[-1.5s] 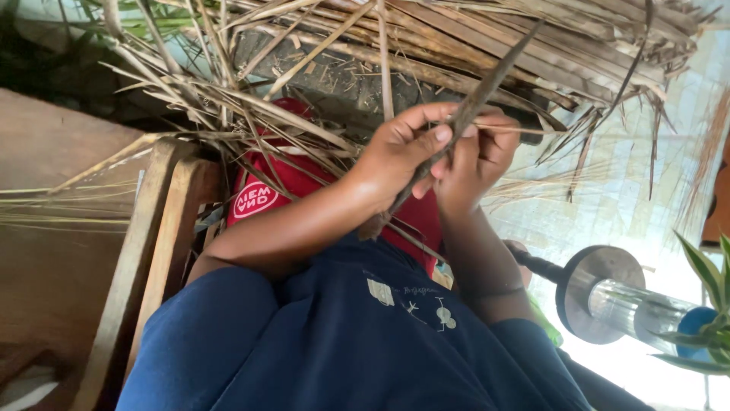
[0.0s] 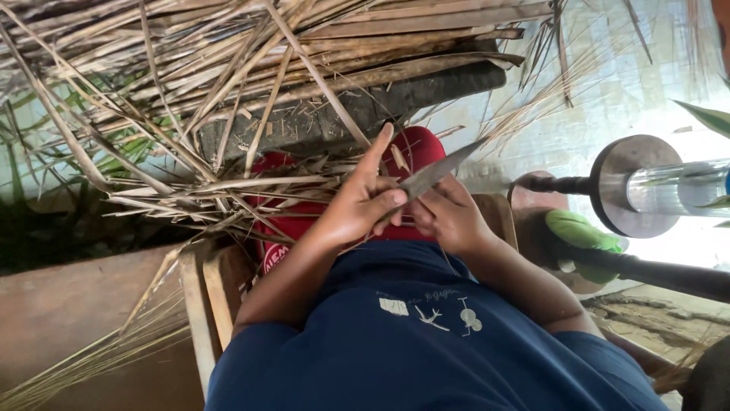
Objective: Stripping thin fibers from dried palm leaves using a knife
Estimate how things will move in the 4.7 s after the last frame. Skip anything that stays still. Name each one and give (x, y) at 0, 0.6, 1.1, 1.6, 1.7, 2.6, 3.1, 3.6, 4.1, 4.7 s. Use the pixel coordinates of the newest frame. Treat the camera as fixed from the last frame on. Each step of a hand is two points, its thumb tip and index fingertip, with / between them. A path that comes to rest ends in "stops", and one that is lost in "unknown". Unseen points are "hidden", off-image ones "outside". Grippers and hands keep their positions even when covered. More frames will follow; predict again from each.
metal knife: (413, 185) (430, 182) (440, 186) (418, 162) (422, 161) (415, 181) (435, 208) (418, 186) (387, 129) (399, 155)
thin palm leaf strip: (401, 163) (424, 169) (433, 172) (426, 177) (429, 177) (434, 182) (425, 193) (434, 188) (435, 174) (430, 172)
left hand: (405, 196)/(392, 128) (414, 191)/(419, 131) (427, 193)/(432, 148) (407, 178)/(410, 149) (406, 178)/(412, 150) (396, 196)/(395, 149) (419, 215)/(429, 167) (395, 182)/(397, 147) (377, 147)/(380, 120) (392, 168)/(396, 143)
right hand: (418, 190)/(409, 188) (442, 197)/(437, 190) (453, 199)/(441, 193) (442, 196)/(432, 192) (443, 195)/(432, 190) (441, 192)/(427, 197) (437, 215)/(418, 194) (446, 186)/(436, 199) (442, 185)/(432, 197) (439, 186)/(424, 187)

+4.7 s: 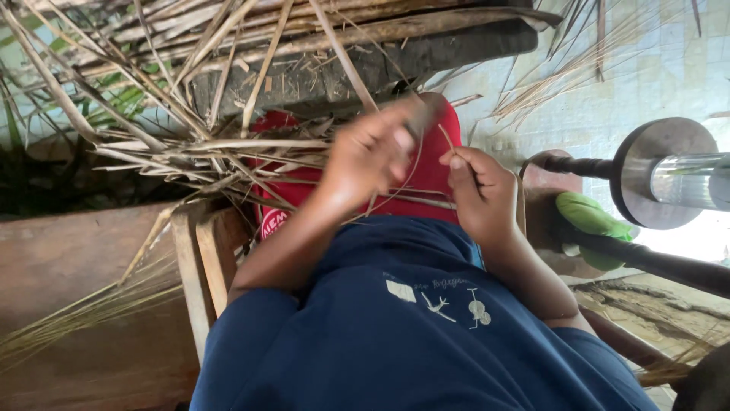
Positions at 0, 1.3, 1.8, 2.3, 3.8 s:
metal knife: (416, 120) (412, 133) (417, 135) (413, 131) (412, 139)
thin palm leaf strip: (449, 142) (437, 147) (439, 146) (433, 146) (427, 157)
left hand: (407, 133)/(414, 105) (411, 145)/(422, 115) (410, 138)/(423, 115) (401, 137)/(414, 113) (401, 148)/(416, 120)
right hand: (458, 157)/(441, 158) (444, 161)/(438, 154) (445, 157)/(441, 153) (441, 161)/(435, 159) (440, 168)/(425, 170)

